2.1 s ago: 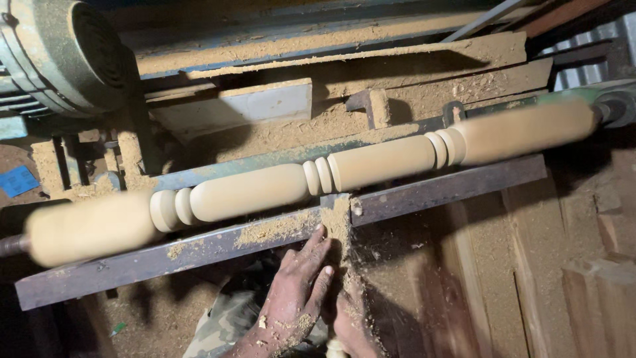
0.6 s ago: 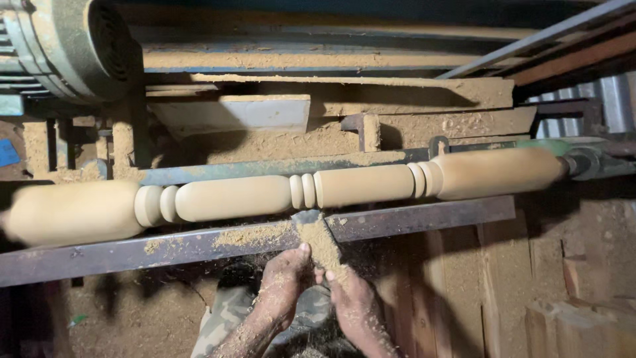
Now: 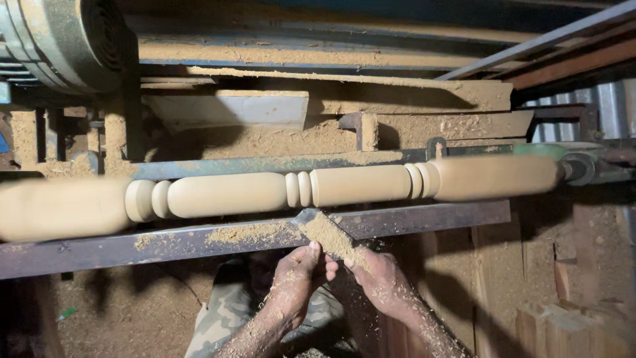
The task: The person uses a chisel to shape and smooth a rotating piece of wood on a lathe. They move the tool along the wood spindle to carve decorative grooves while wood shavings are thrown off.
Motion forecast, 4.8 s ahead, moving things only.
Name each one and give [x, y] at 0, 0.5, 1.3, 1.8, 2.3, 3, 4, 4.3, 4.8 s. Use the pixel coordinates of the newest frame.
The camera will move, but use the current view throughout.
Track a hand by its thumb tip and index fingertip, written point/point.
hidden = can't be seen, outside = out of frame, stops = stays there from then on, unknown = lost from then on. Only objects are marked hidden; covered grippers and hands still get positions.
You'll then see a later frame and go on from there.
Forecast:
flat steel chisel with wooden handle: [334, 242] [333, 251] [333, 252] [339, 248] [340, 246] [341, 246] [344, 253] stops
left hand: [312, 246]/[327, 256] [310, 240]/[324, 257] [327, 245]/[341, 253] [335, 245]/[351, 261] [339, 243]/[358, 259] [337, 243]/[351, 247] [335, 251]/[346, 268] [330, 252]/[342, 269] [332, 254]/[349, 274]
right hand: [350, 264]/[350, 258] [335, 272]/[338, 273] [327, 279]/[330, 264] [334, 279]/[332, 262] [341, 288]/[346, 274] [339, 278]/[338, 264] [336, 279]/[336, 268] [333, 287]/[338, 274] [334, 284]/[328, 281]

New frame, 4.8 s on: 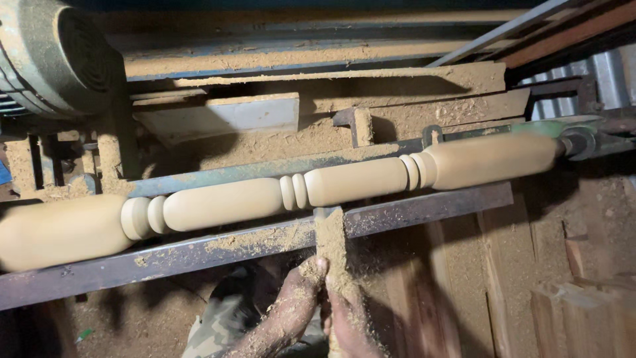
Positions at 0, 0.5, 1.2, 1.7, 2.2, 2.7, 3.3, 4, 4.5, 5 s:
flat steel chisel with wooden handle: [334, 259] [327, 264] [328, 258] [325, 259] [330, 259] [335, 263] [333, 270] [319, 278] stops
left hand: [320, 259]/[339, 279] [313, 263]/[326, 280] [317, 254]/[329, 266] [310, 258]/[324, 267] [313, 262]/[331, 268] [321, 267]/[340, 273] [312, 272]/[328, 273] [292, 270]/[311, 277] [292, 267]/[309, 276] [292, 262]/[309, 274]
right hand: [329, 289]/[323, 286] [322, 287]/[315, 277] [320, 280]/[323, 269] [322, 283]/[322, 271] [326, 285]/[324, 271] [335, 285]/[334, 269] [338, 300]/[333, 294] [332, 296]/[330, 299] [328, 298]/[328, 288] [325, 301]/[324, 301]

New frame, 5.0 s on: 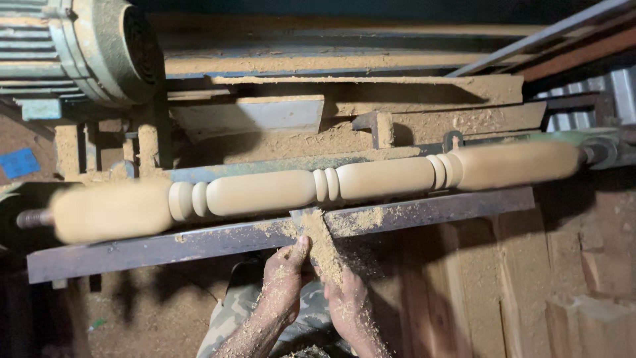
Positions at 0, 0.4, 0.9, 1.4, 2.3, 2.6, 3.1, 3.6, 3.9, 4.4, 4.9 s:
flat steel chisel with wooden handle: [324, 256] [317, 257] [370, 275] [402, 241] [403, 230] [399, 229] [395, 233] [398, 236] [398, 233] [399, 229] [412, 225]
left hand: [303, 239]/[318, 252] [300, 238]/[308, 264] [380, 275]/[393, 278] [403, 235]/[413, 239] [410, 223]/[421, 235] [399, 225]/[415, 231] [399, 226]/[415, 234] [407, 223]/[420, 236] [407, 220]/[419, 238] [403, 224]/[415, 233] [417, 220]/[430, 230]
right hand: [331, 281]/[330, 282] [320, 284]/[330, 271] [395, 304]/[399, 291] [389, 277]/[395, 262] [396, 276]/[398, 259] [398, 266]/[401, 257] [383, 276]/[387, 265] [382, 279]/[387, 269] [374, 283]/[382, 272] [402, 277]/[407, 269] [407, 266]/[401, 249]

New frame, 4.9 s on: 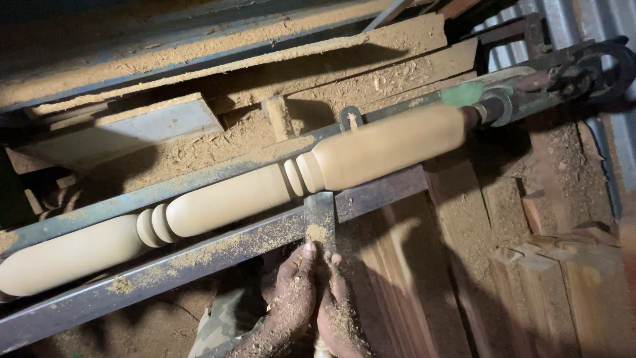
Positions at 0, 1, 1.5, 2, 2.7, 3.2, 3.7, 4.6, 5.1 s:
flat steel chisel with wooden handle: [321, 244] [318, 246] [316, 249] [317, 248] [318, 250] [322, 251] [324, 252] [314, 258] [312, 260]
left hand: [310, 246]/[328, 253] [303, 242]/[318, 246] [299, 249]/[314, 270] [304, 257]/[321, 276] [300, 257]/[316, 262] [299, 252]/[320, 255] [300, 255]/[321, 263] [289, 256]/[309, 270] [288, 257]/[307, 268]
right hand: [327, 285]/[322, 266] [323, 290]/[326, 279] [308, 295]/[310, 290] [314, 292]/[314, 288] [326, 291]/[337, 284] [330, 270]/[330, 269] [339, 268]/[340, 277] [325, 282]/[329, 283] [322, 283]/[336, 279]

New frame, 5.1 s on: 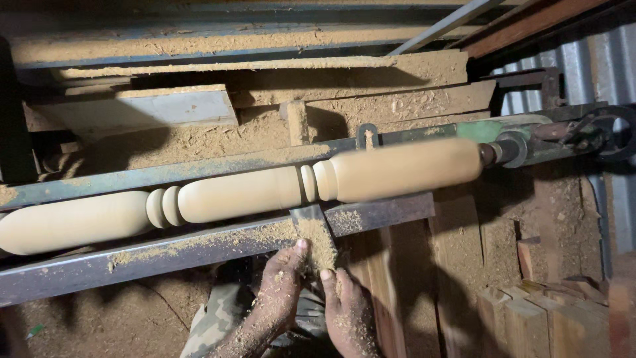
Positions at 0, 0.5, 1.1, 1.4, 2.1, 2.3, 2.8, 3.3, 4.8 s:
right hand: [327, 273]/[338, 272] [335, 268]/[338, 277] [334, 266]/[336, 272] [334, 262]/[332, 276] [329, 271]/[330, 275] [330, 276]/[334, 270] [336, 285]/[341, 271] [337, 272]/[338, 274] [340, 275]/[328, 277]

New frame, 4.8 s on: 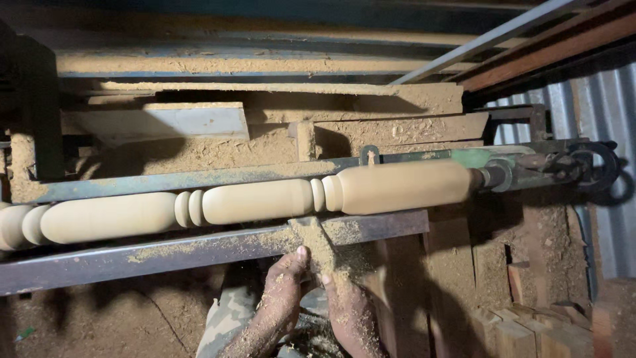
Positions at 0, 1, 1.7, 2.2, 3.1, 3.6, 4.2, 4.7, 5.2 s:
flat steel chisel with wooden handle: [321, 257] [319, 251] [322, 244] [327, 246] [321, 243] [322, 236] [325, 243] [331, 243] [329, 288]
left hand: [301, 249]/[318, 258] [297, 249]/[313, 258] [302, 247]/[319, 257] [306, 243]/[319, 256] [306, 271]/[325, 237] [282, 259]/[321, 228] [298, 275]/[318, 243] [290, 281]/[317, 253] [302, 356]/[302, 344]
right hand: [333, 283]/[321, 285] [329, 275]/[334, 272] [337, 264]/[337, 266] [336, 268]/[339, 266] [304, 289]/[312, 277] [304, 294]/[316, 277] [314, 291]/[325, 271] [331, 283]/[337, 268] [339, 287]/[342, 267]

